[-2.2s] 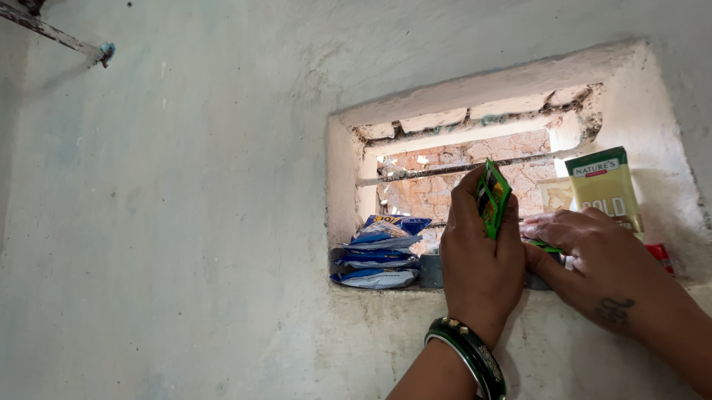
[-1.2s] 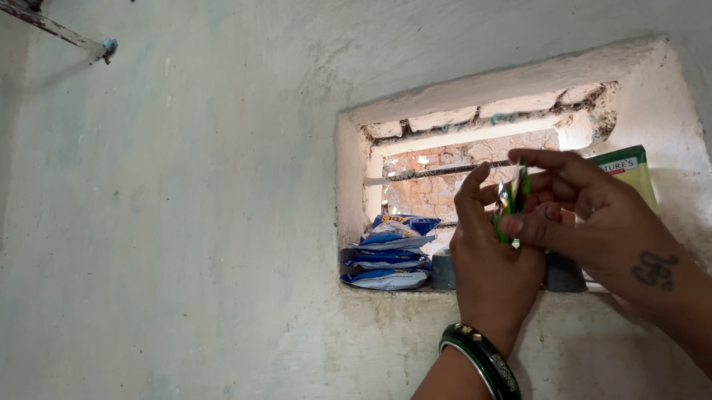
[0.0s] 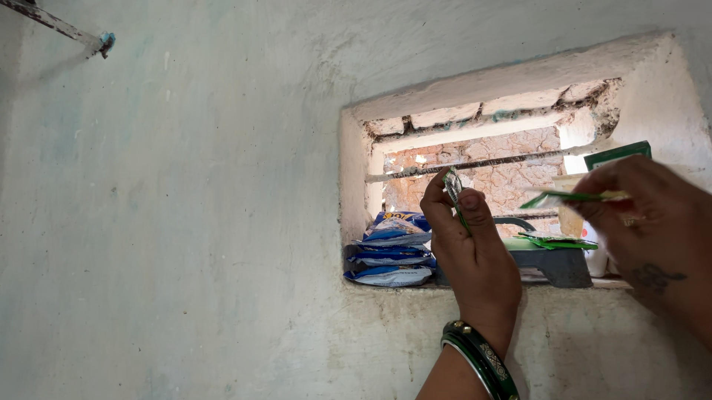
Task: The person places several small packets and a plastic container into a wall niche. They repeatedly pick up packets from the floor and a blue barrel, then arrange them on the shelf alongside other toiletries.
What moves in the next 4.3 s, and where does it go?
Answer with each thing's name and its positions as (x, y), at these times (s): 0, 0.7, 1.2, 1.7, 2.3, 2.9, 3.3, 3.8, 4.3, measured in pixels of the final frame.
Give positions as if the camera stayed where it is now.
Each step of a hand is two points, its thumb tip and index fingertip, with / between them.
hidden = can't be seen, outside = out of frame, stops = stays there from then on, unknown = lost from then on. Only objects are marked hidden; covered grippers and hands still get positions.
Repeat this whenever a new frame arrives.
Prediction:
green sachet: (562, 199) (563, 244) hidden hidden hidden hidden hidden hidden hidden
green sachet: (455, 198) (534, 208) (537, 202) (535, 224) (547, 200) (547, 238) hidden hidden hidden
green sachet: hidden (536, 232) (535, 228) (503, 230) (467, 232) (471, 229) (474, 227) (474, 204) (538, 234)
left hand: (466, 195)/(455, 175) (547, 227)/(516, 180) (553, 214)/(508, 170) (560, 230)/(505, 162) (470, 201)/(452, 174) (471, 205)/(462, 175) (417, 209)/(439, 167) (404, 214)/(439, 170) (420, 211)/(442, 168)
right hand: (577, 199)/(583, 195) (572, 237)/(565, 227) (586, 233)/(562, 192) (542, 236)/(520, 203) (567, 204)/(562, 192) (539, 244)/(530, 206) (502, 283)/(469, 254) (531, 230)/(477, 190) (508, 241)/(519, 240)

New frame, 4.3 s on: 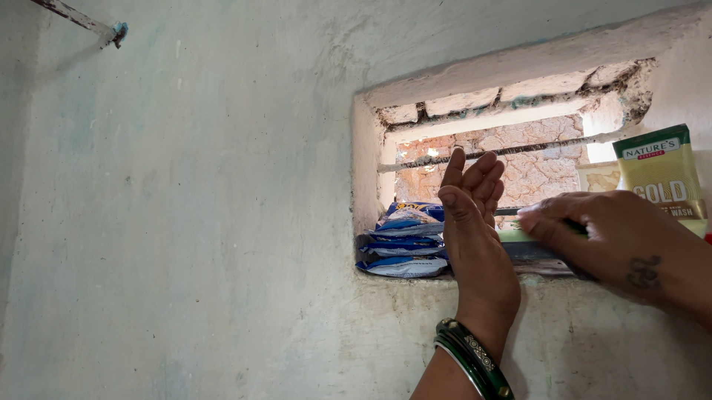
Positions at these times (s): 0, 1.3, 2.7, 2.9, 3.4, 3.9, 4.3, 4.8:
stack of green sachets: (573, 227) (682, 246) outside outside stops
left hand: (440, 194)/(461, 150) (651, 256)/(624, 215) (655, 278)/(646, 248) (646, 286)/(638, 252) (646, 287)/(641, 237) (659, 317)/(664, 251) (677, 339)/(640, 261) (668, 365)/(647, 285)
right hand: (529, 228)/(540, 228) (698, 237)/(664, 228) (657, 282)/(680, 225) (711, 284)/(711, 211) (685, 293)/outside (673, 331)/(691, 254) (689, 326)/outside (692, 362)/(710, 284)

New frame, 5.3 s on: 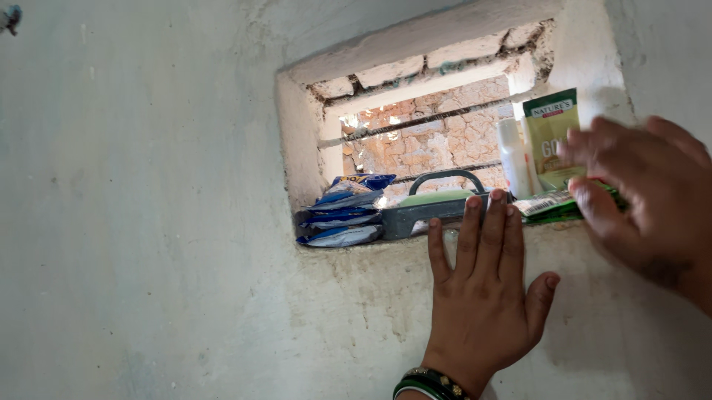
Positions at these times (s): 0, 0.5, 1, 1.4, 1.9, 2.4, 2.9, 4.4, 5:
left hand: (551, 273)/(507, 206) (458, 186)/(439, 146) (428, 234)/(414, 183) (364, 244)/(311, 205) (358, 249)/(315, 208) (360, 253)/(326, 206) (365, 251)/(327, 203) (475, 301)/(428, 241) unknown
right hand: (584, 189)/(573, 157) (474, 162)/(483, 146) (415, 170)/(405, 149) (365, 196)/(360, 167) (336, 193)/(349, 188) (332, 192)/(351, 183) (346, 205)/(350, 160) (458, 216)/(444, 204) outside

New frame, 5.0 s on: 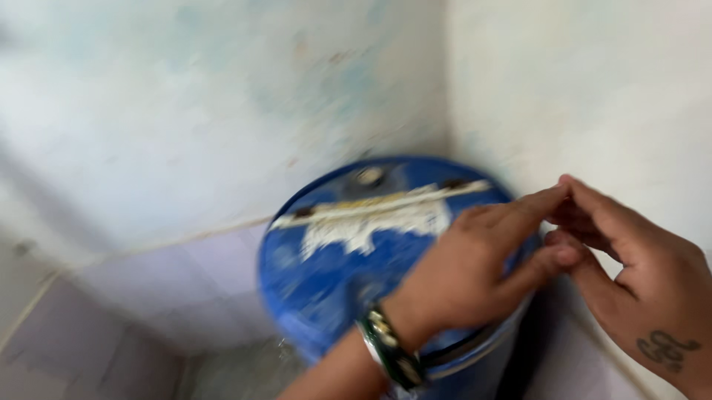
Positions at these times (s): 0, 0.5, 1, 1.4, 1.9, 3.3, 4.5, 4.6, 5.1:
left hand: (565, 258)/(554, 187) (157, 295)/(176, 263) outside outside outside outside outside outside unknown
right hand: (563, 241)/(571, 174) (227, 314)/(225, 293) (9, 361)/outside outside outside outside outside outside outside

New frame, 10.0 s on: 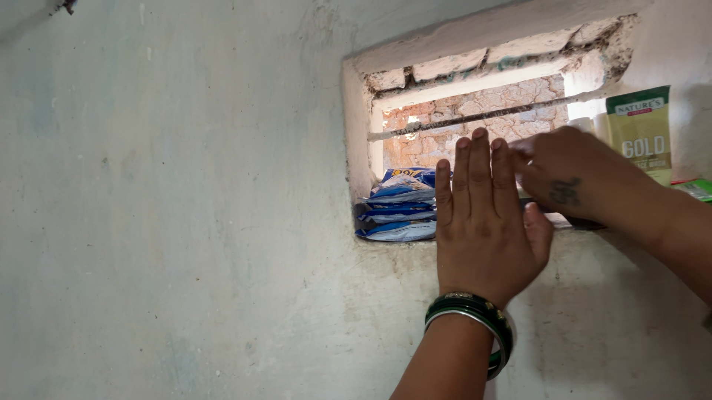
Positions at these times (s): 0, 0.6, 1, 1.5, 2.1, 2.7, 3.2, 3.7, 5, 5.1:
left hand: (532, 210)/(507, 143) (631, 247)/(679, 201) (652, 251)/(686, 195) (647, 254)/(677, 203) (496, 204)/(498, 148) (459, 211)/(413, 165) (441, 224)/(399, 171) (420, 227)/(384, 177) (445, 258)/(433, 226) (445, 259)/(434, 227)
right hand: (511, 167)/(533, 176) (678, 171)/outside (667, 190)/(662, 149) (656, 207)/(644, 175) (552, 186)/(541, 152) (543, 189)/(539, 180) (440, 181)/(417, 171) (440, 181)/(449, 177) (462, 255)/(445, 221) (462, 261)/(448, 225)

